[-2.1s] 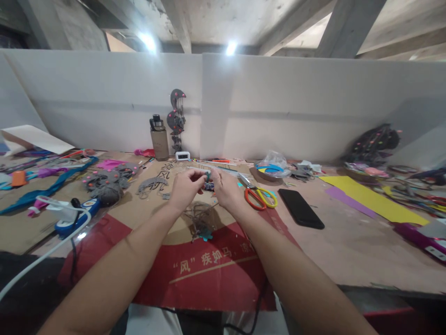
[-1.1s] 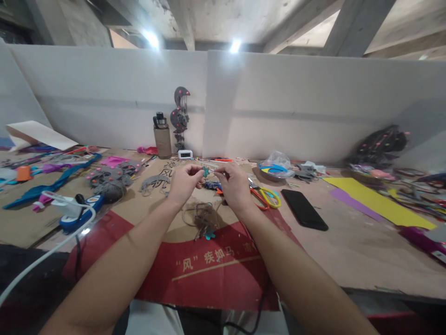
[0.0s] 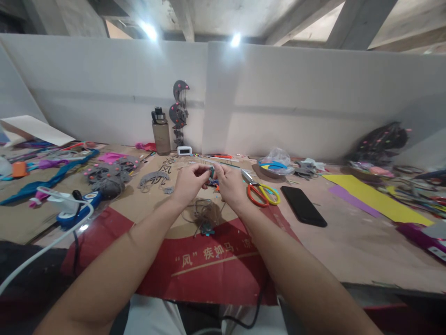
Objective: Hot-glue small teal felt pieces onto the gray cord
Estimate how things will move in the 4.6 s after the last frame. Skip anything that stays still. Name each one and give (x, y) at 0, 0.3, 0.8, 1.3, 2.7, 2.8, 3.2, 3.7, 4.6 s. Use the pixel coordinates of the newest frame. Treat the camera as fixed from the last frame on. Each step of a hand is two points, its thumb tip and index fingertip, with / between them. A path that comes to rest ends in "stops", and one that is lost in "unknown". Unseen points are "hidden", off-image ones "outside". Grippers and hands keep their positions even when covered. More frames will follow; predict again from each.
left hand: (212, 172)/(214, 170) (213, 172)/(214, 171) (208, 169)/(207, 168) (209, 169)/(208, 168) (207, 168)/(204, 167) (209, 168)/(206, 168) (211, 169)/(210, 166) (209, 169)/(207, 172) (207, 173)/(202, 172)
right hand: (216, 163)/(215, 179) (216, 162)/(216, 178) (215, 168)/(214, 165) (216, 167)/(215, 172) (213, 168)/(212, 168) (213, 168)/(212, 169) (214, 167)/(213, 171) (214, 168)/(213, 174) (213, 169)/(215, 175)

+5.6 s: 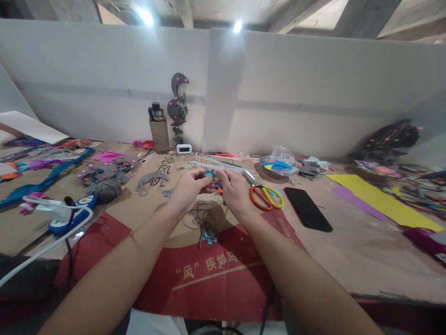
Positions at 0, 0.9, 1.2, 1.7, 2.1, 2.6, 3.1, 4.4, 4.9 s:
left hand: (218, 178)/(215, 176) (215, 180)/(212, 182) (209, 176)/(205, 179) (215, 176)/(213, 177) (213, 175)/(207, 176) (216, 178)/(212, 179) (215, 178)/(211, 174) (213, 171)/(209, 172) (213, 172)/(207, 172)
right hand: (218, 169)/(216, 181) (213, 173)/(215, 186) (215, 171)/(213, 176) stops

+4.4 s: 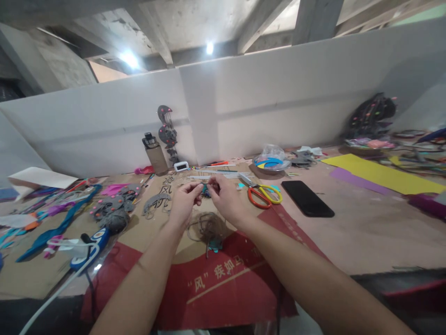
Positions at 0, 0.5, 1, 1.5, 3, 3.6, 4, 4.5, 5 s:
small teal felt piece: (205, 189) (204, 189) (204, 187) (203, 188) (208, 188) (208, 187) (206, 187) (204, 188) (183, 178)
left hand: (205, 185)/(204, 185) (205, 185)/(202, 186) (205, 184)/(202, 186) (205, 184)/(202, 187) (209, 186)/(207, 186) (208, 186)/(208, 185) (206, 184)/(205, 186) (204, 184)/(202, 187) (182, 175)/(181, 177)
right hand: (210, 186)/(208, 185) (209, 186)/(206, 187) (209, 187)/(206, 189) (208, 188)/(206, 188) (212, 181)/(212, 187) (210, 182)/(214, 191) (208, 184)/(211, 193) (207, 183)/(210, 193) (198, 197)/(195, 201)

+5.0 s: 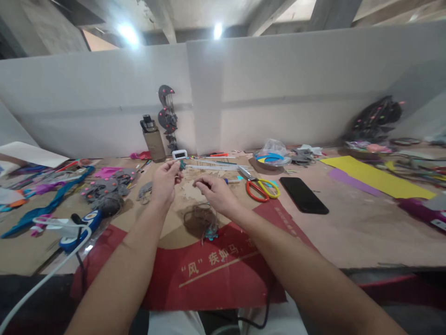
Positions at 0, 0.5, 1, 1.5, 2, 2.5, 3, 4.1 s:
small teal felt piece: (182, 165) (179, 165) (182, 169) (179, 169) (180, 170) (187, 174) (181, 170) (182, 169)
blue hot glue gun: (222, 182) (218, 186) (218, 170) (205, 167) (203, 171) (206, 168) (202, 173) (202, 173)
left hand: (182, 161)/(180, 163) (178, 163)/(176, 166) (180, 165)/(179, 168) (178, 167)/(176, 170) (178, 167)/(176, 170) (186, 172)/(185, 174) (178, 167)/(177, 169) (182, 167)/(180, 169)
right hand: (197, 185)/(192, 189) (218, 178)/(223, 183) (218, 181)/(218, 179) (203, 180)/(200, 172) (202, 183)/(199, 177) (203, 180)/(202, 174) (200, 183)/(200, 176) (201, 183)/(200, 175)

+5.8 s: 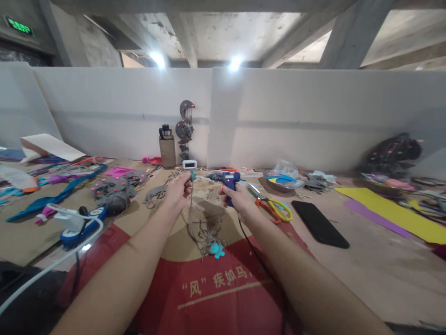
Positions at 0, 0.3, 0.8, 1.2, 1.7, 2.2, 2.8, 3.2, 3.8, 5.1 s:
small teal felt piece: hidden (202, 179) (211, 178) (212, 180) (214, 182) (214, 182) (215, 183) (217, 185) (217, 185) (213, 189)
gray cord: hidden (203, 230) (210, 228) (212, 228) (212, 230) stops
blue hot glue gun: (228, 181) (226, 193) (220, 193) stops
right hand: (222, 187)/(223, 189) (225, 194)/(232, 196) (211, 186)/(218, 179) (217, 184)/(217, 184) (219, 181)/(218, 186) (220, 181)/(219, 187) (221, 181)/(221, 185) (220, 183)/(218, 186) (222, 183)/(219, 186) (215, 188)/(214, 191)

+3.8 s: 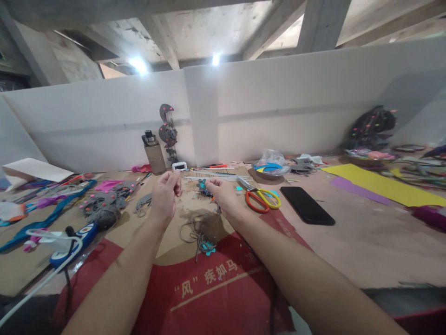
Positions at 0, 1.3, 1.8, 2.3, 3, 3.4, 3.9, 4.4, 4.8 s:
small teal felt piece: (202, 185) (197, 190) (198, 189) (198, 190) (198, 190) (190, 184) (189, 183) (190, 183) (193, 186)
left hand: (181, 171)/(178, 184) (200, 188)/(198, 192) (198, 188)/(198, 188) (198, 186)/(197, 191) (199, 186)/(198, 190) (191, 180)/(189, 183) (189, 180)/(188, 183) (190, 179)/(189, 183) (193, 182)/(192, 186)
right hand: (205, 182)/(204, 186) (199, 188)/(200, 191) (200, 188)/(201, 191) (201, 188)/(202, 192) (201, 187)/(201, 191) (200, 187)/(198, 185) (200, 190)/(201, 195) (215, 182)/(212, 185) (215, 187)/(211, 189)

